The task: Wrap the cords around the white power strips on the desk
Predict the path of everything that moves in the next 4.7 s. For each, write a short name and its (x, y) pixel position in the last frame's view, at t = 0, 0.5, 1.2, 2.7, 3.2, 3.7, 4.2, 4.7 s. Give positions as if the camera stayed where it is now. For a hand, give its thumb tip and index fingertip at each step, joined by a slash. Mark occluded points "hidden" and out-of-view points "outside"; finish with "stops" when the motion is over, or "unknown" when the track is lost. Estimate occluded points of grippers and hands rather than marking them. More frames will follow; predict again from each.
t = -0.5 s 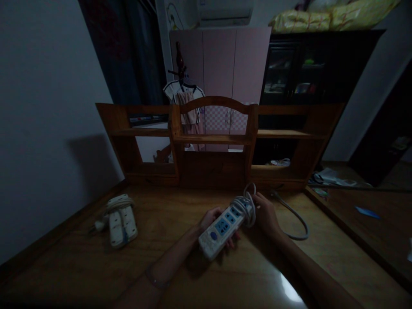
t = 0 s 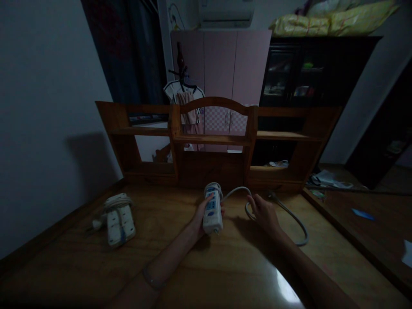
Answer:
white power strip with blue sockets and gray cord: hidden hidden (209, 210) hidden (209, 208) (214, 210) (230, 238) (230, 232)
right hand: (251, 200)/(252, 205) (246, 205)/(243, 208) (235, 227)/(243, 236) (269, 197)/(275, 197) (266, 197)/(276, 190) (257, 198)/(266, 181) (241, 212)/(236, 203) unknown

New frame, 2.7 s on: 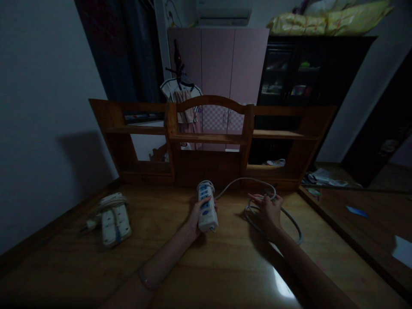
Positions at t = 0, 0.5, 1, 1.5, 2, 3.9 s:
white power strip with blue sockets and gray cord: hidden (205, 206) (210, 208) (225, 236) (225, 230) (205, 207)
right hand: (265, 195)/(270, 195) (261, 195)/(272, 188) (252, 196)/(262, 179) (237, 210)/(232, 201) unknown

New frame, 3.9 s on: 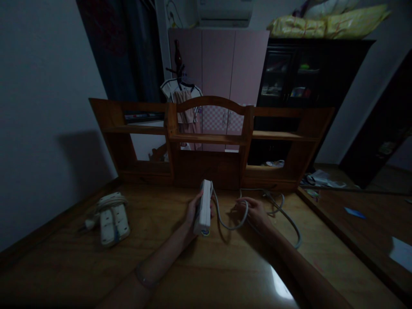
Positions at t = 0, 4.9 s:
white power strip with blue sockets and gray cord: (204, 207) (178, 218)
left hand: (202, 194)/(213, 197) (187, 196)/(202, 206)
right hand: (240, 203)/(238, 202) (289, 215)/(272, 189)

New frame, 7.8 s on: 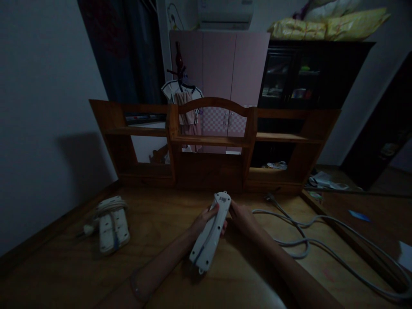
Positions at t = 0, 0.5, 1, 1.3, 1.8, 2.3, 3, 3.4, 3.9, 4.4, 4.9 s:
white power strip with blue sockets and gray cord: (212, 230) (205, 219) (197, 198) (201, 207) (229, 239) (211, 211) (208, 209) (209, 207) (206, 207) (226, 228) (233, 236)
left hand: (218, 204)/(226, 213) (211, 197)/(214, 202) (207, 199)/(202, 188) (209, 212)/(214, 196) (235, 252)/(236, 230) (221, 212)/(216, 198) (216, 214)/(218, 193) (211, 211)/(212, 189) (203, 212)/(213, 193) (223, 225)/(232, 218) (229, 231)/(237, 229)
right hand: (229, 208)/(225, 206) (228, 208)/(228, 209) (224, 211)/(228, 213) (227, 214)/(231, 214) (236, 217)/(245, 218) (227, 210)/(224, 206) (224, 210)/(225, 216) (227, 208)/(226, 210) (230, 212)/(234, 211) (236, 206)/(249, 218) (231, 209)/(250, 218)

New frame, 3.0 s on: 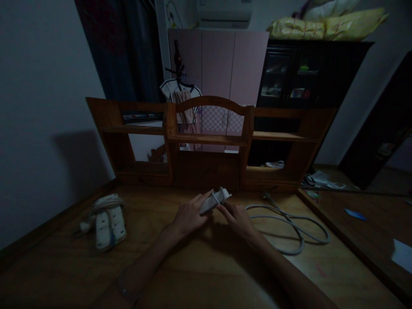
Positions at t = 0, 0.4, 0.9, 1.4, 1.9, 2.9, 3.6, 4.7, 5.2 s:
white power strip with blue sockets and gray cord: (204, 207) (204, 204) (202, 205) (221, 225) (228, 233) (212, 205) (198, 202) (226, 229) (225, 229)
left hand: (211, 212)/(213, 191) (207, 209)/(208, 187) (199, 210)/(209, 192) (218, 222)/(227, 216) (224, 228)/(232, 226) (205, 210)/(218, 190) (199, 207)/(203, 186) (224, 229)/(235, 222) (222, 233)/(235, 221)
right hand: (220, 208)/(221, 214) (222, 206)/(222, 208) (225, 210)/(229, 209) (231, 203)/(244, 216) (226, 207)/(245, 215) (232, 203)/(229, 204) (224, 216)/(221, 217) (229, 202)/(241, 215) (226, 204)/(241, 218)

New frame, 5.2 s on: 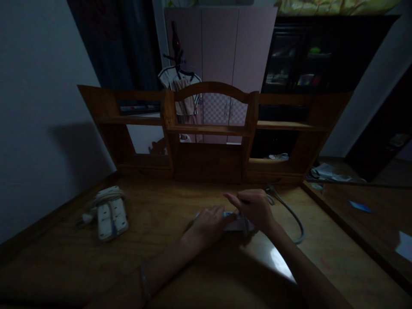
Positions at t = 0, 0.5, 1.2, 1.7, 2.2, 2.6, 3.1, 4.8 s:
white power strip with blue sockets and gray cord: (227, 221) (230, 225) (220, 195) (213, 206) (216, 207) (216, 208) (216, 207) (204, 196)
left hand: (224, 225)/(238, 213) (230, 230)/(242, 221) (225, 205)/(218, 189) (218, 196)/(219, 196) (221, 200)/(222, 194) (222, 202)/(222, 194) (225, 203)/(222, 191) (211, 188)/(207, 185)
right hand: (229, 196)/(244, 211) (228, 200)/(244, 213) (232, 191)/(231, 199) (228, 196)/(236, 200) (230, 195)/(237, 193) (230, 197)/(236, 196) (226, 198)/(222, 186) (235, 194)/(238, 196)

